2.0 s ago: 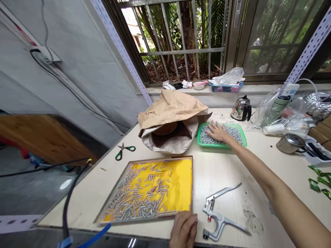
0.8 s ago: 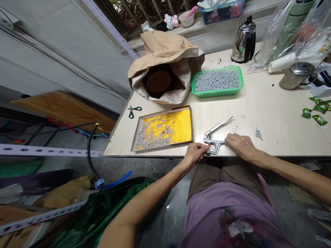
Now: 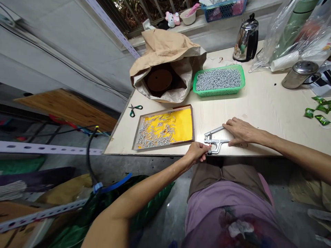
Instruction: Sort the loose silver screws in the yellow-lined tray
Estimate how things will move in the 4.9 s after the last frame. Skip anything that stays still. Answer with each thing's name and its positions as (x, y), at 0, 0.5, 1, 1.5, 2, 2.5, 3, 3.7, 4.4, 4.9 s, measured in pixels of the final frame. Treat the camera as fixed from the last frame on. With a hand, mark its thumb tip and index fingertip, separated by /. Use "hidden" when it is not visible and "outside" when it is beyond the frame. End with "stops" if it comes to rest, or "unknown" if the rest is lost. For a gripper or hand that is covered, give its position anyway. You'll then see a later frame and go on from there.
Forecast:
silver hand press pliers: (217, 140) (226, 140) (229, 138) (230, 135) (215, 136) (217, 139) (220, 138) (218, 138) stops
left hand: (212, 146)/(208, 153) (227, 144)/(228, 129) (232, 139)/(230, 136) (232, 138)/(231, 131) (240, 152)/(240, 140) (179, 131)/(183, 129) (172, 116)/(175, 118) (207, 141)/(206, 146) (211, 147)/(206, 150) (211, 148)/(206, 151)
right hand: (227, 144)/(222, 129) (232, 145)/(227, 132) (234, 138)/(234, 137) (232, 138)/(231, 129) (220, 126)/(218, 127) (201, 130)/(200, 133) (230, 61)/(226, 58) (228, 142)/(226, 142) (230, 143)/(228, 145) (227, 144)/(222, 123)

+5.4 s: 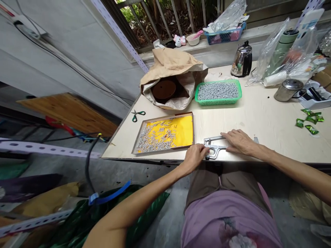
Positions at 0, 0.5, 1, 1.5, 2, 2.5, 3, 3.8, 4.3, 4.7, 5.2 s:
silver hand press pliers: (216, 146) (227, 143) (227, 147) (216, 146) stops
left hand: (209, 148)/(206, 153) (224, 151)/(225, 137) (226, 148)/(224, 147) (206, 150)/(203, 155) (206, 146)/(204, 153) (191, 82)/(192, 85) (167, 118)/(170, 118) (173, 120)/(174, 121) (171, 123)/(174, 123) (171, 124)/(175, 125) (179, 128)/(181, 129)
right hand: (226, 147)/(221, 134) (230, 150)/(226, 136) (230, 146)/(230, 146) (229, 149)/(224, 135) (233, 139)/(232, 143) (233, 140)/(230, 142) (230, 141)/(228, 140) stops

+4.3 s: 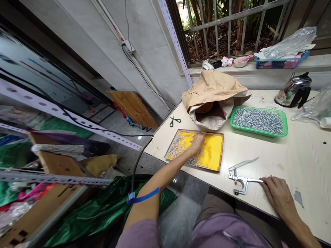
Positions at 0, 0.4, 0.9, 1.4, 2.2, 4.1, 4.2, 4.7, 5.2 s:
small bunch of silver screws: hidden hidden hidden (214, 152) (191, 149) (186, 144) (187, 143) (194, 148) (188, 147)
left hand: (201, 138)/(203, 139) (201, 140)/(204, 141) (209, 147)/(210, 149) (217, 152)/(214, 152) (194, 147)/(193, 146) (186, 142)/(187, 142) (188, 142)/(187, 143) (196, 148)/(196, 152) (189, 147)/(191, 144)
right hand: (261, 182)/(260, 179) (261, 182)/(260, 179) (261, 182)/(259, 179) (229, 158)/(228, 153) (196, 139)/(195, 141) unknown

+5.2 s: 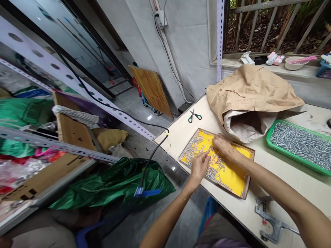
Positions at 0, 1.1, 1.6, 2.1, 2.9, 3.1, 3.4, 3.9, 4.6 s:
small bunch of silver screws: (208, 154) (211, 161) (211, 155) (213, 158) (212, 156) (210, 154) (210, 152) (219, 164) (220, 162)
left hand: (210, 155)/(211, 151) (211, 162)/(215, 160) (213, 158)/(213, 160) (217, 157)/(212, 162) (213, 154)/(213, 160) (210, 155)/(213, 153) (210, 153)/(213, 151) (219, 164)/(222, 166) (219, 163)/(220, 167)
right hand: (215, 142)/(212, 145) (212, 147)/(211, 148) (211, 154)/(210, 155) (213, 155)/(214, 156) (226, 162)/(222, 163) (226, 160)/(225, 162) (219, 157)/(219, 159) (219, 163)/(224, 167) (220, 163)/(222, 162)

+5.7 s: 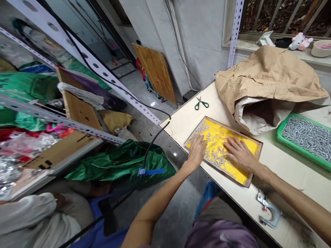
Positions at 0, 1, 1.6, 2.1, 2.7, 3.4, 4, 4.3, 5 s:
left hand: (205, 144)/(208, 142) (202, 137)/(205, 134) (213, 140)/(212, 140) (217, 148)/(212, 151) (211, 142)/(209, 144) (204, 133)/(202, 127) (203, 138)/(204, 135) (206, 142)/(206, 143) (213, 144)/(214, 145)
right hand: (226, 154)/(223, 143) (207, 133)/(205, 135) (211, 139)/(212, 140) (213, 140)/(213, 142) (210, 137)/(209, 140) (222, 136)/(217, 136) (226, 139)/(222, 138) (226, 141)/(222, 141) (212, 140)/(214, 143)

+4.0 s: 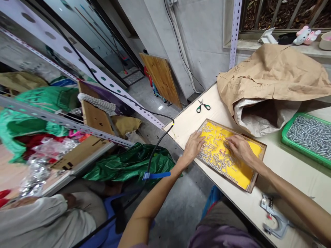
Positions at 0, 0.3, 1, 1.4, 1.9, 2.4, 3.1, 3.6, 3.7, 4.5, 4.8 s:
left hand: (204, 141)/(206, 138) (207, 145)/(208, 146) (214, 147)/(215, 148) (220, 151)/(216, 151) (219, 147)/(215, 148) (213, 138)/(209, 131) (210, 132)/(214, 131) (199, 136)/(200, 129) stops
right hand: (227, 142)/(223, 140) (227, 143)/(223, 144) (213, 143)/(214, 146) (214, 145)/(214, 148) (215, 144)/(213, 145) (221, 143)/(218, 140) (226, 145)/(222, 143) (203, 158)/(196, 154) (207, 158)/(200, 153) (220, 146)/(215, 145) (204, 153)/(204, 154)

